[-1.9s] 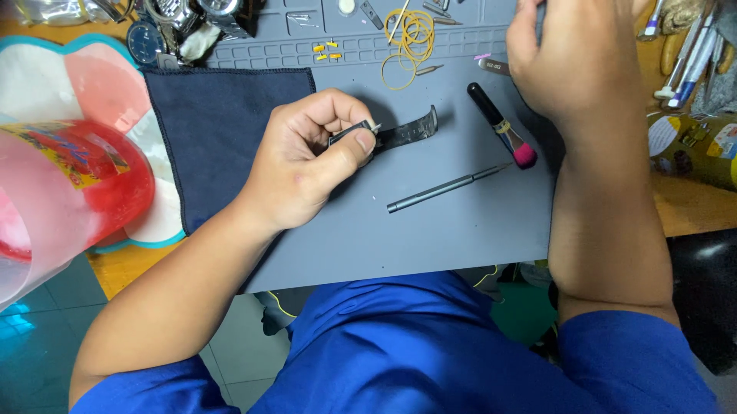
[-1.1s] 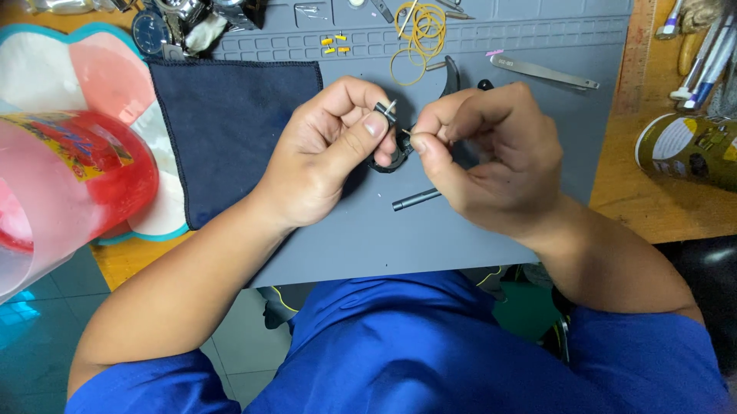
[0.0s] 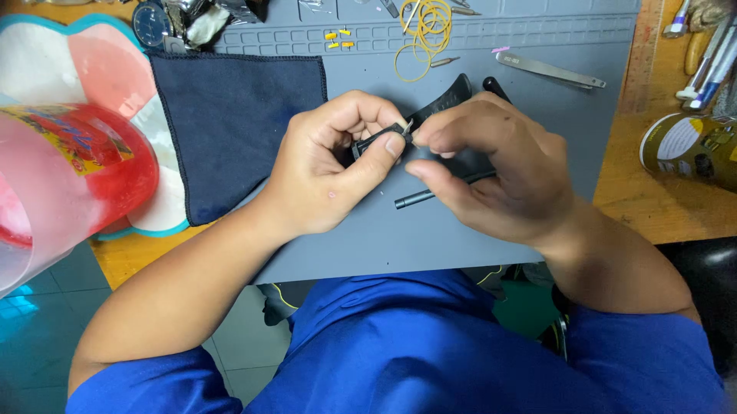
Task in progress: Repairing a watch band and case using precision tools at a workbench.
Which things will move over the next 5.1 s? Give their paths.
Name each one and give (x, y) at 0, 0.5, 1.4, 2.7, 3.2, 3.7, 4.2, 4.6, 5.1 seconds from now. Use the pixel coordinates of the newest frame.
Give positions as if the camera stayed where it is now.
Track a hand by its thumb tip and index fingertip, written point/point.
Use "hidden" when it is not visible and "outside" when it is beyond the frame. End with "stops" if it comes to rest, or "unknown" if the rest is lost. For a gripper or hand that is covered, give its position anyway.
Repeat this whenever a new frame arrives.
black wristwatch with strap: (382, 139) (381, 161) (387, 157) (378, 164) (389, 162) (366, 166) (366, 168) (370, 175) (372, 173)
silver metal watch buckle: hidden hidden hidden hidden (462, 145) (440, 145) (420, 145) (405, 146) (412, 144)
left hand: (399, 139)/(401, 136) (408, 165)/(413, 159) (404, 160)/(409, 158) (396, 172)/(407, 164) (389, 169)/(410, 172) (390, 165)/(401, 171) (390, 170)/(385, 177) (397, 176)/(395, 189) (398, 175)/(401, 186)
right hand: (409, 160)/(441, 143) (416, 169)/(405, 145) unknown

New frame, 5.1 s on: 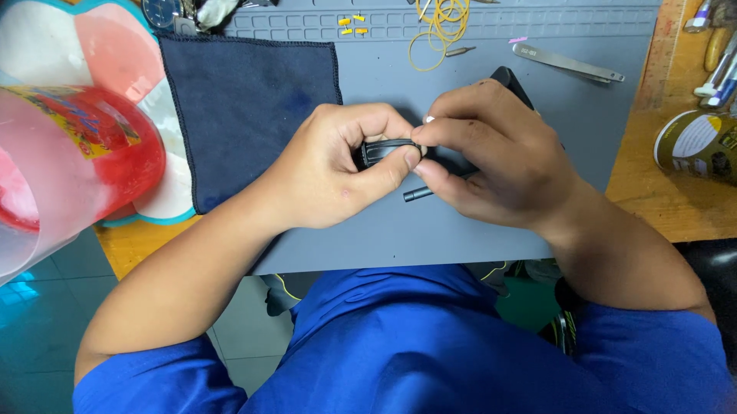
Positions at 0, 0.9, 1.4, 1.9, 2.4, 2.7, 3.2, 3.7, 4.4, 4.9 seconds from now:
black wristwatch with strap: (387, 149) (395, 151) (393, 154) (391, 153) (390, 153) (390, 154) (389, 152) (381, 131) stops
silver metal watch buckle: (428, 120) (436, 116) (430, 125) (431, 123) (431, 121) (432, 118) (434, 113) (428, 135) (423, 129) (427, 137)
left hand: (413, 152)/(415, 163) (411, 154)/(428, 150) (414, 152)/(425, 163) (417, 158)/(425, 166) (408, 158)/(421, 169) (406, 160)/(422, 166) (406, 155)/(422, 160) (405, 128)/(406, 143) (406, 130)/(414, 143) (408, 136)/(416, 148)
right hand: (420, 149)/(421, 137) (416, 148)/(433, 133) (413, 149)/(433, 144) (414, 144)/(430, 142) (413, 146)/(428, 138) (413, 150)/(428, 135) (413, 166)/(431, 128) (420, 148)/(436, 124) (415, 150)/(429, 112) (417, 149)/(429, 116)

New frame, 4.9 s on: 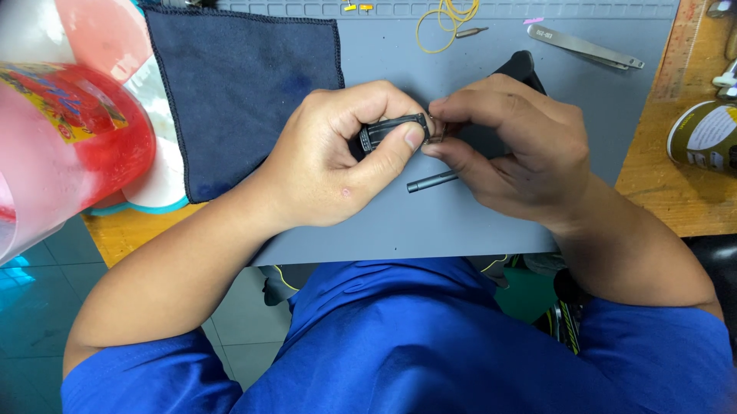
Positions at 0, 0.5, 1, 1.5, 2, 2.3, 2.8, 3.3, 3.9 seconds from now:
black wristwatch with strap: (389, 128) (390, 130) (391, 135) (390, 142) (385, 144) stops
silver metal watch buckle: (436, 129) (434, 129) (434, 130) (429, 133) (427, 137) (431, 139) (416, 140) (418, 137) (422, 146)
left hand: (418, 128)/(426, 141) (418, 131)/(426, 140) (419, 136)/(419, 141) (415, 139)/(396, 159) (421, 144)/(424, 148) (420, 141)/(431, 143) (412, 141)/(423, 150) (412, 143)/(412, 155) (418, 146)/(423, 158)
right hand: (425, 142)/(440, 106) (429, 142)/(436, 107) (430, 140)/(433, 109) (430, 141)/(430, 116) (429, 144)/(429, 122) (430, 143)/(438, 125) (427, 139)/(419, 124) (428, 141)/(422, 120) (427, 154)/(425, 123)

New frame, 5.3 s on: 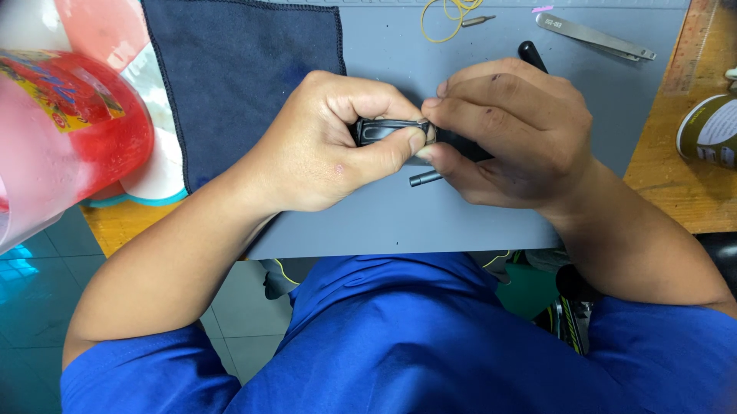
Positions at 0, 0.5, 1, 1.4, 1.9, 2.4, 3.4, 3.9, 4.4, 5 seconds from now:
silver metal watch buckle: (430, 131) (434, 141) (437, 116) (438, 116) (436, 113) (435, 117) (431, 126) (432, 124) (421, 127) (424, 134)
left hand: (419, 133)/(427, 145) (422, 130)/(422, 146) (421, 121)/(429, 128) (421, 120)/(432, 134) (415, 116)/(431, 132) (412, 118)/(429, 126) (412, 121)/(423, 136) (413, 125)/(422, 129) (412, 129)/(416, 143) (417, 137)/(417, 152)
right hand: (428, 144)/(430, 113) (431, 149)/(442, 136) (428, 136)/(446, 123) (425, 133)/(447, 125) (425, 134)/(441, 120) (426, 129)/(440, 116) (421, 139)/(444, 134) (422, 137)/(445, 131) (423, 139)/(430, 138) (429, 144)/(421, 115)

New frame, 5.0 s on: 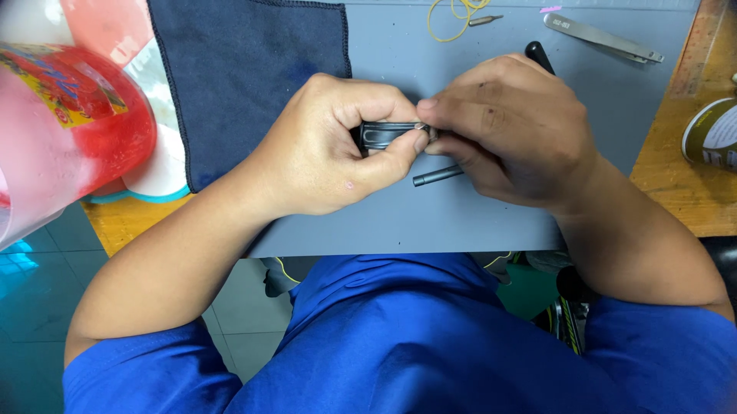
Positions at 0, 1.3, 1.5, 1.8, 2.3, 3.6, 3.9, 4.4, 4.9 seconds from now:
silver metal watch buckle: (427, 131) (438, 122) (445, 117) (436, 131) (432, 131) (424, 124) (435, 124) (439, 121) (441, 116)
left hand: (420, 134)/(420, 149) (424, 124)/(435, 128) (424, 119)/(434, 126) (424, 130)/(434, 135) (424, 131)/(429, 138) (420, 130)/(436, 137) (424, 125)/(434, 132) stops
right hand: (433, 141)/(424, 111) (446, 140)/(434, 99) (446, 140)/(443, 96) (443, 147)/(437, 113) (438, 145)/(433, 111) (434, 140)/(427, 101) (441, 137)/(433, 97) (443, 138)/(437, 94) (445, 141)/(442, 94)

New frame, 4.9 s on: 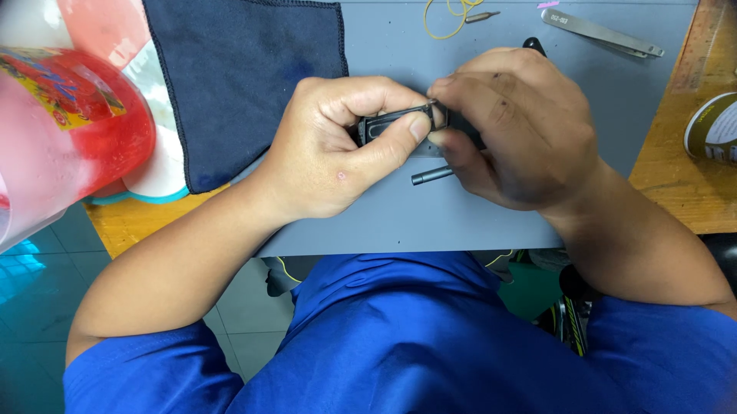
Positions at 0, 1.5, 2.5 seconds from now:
silver metal watch buckle: (440, 115) (428, 128) (430, 130)
right hand: (444, 141)/(442, 93) (437, 139)/(427, 100) (437, 149)/(428, 107)

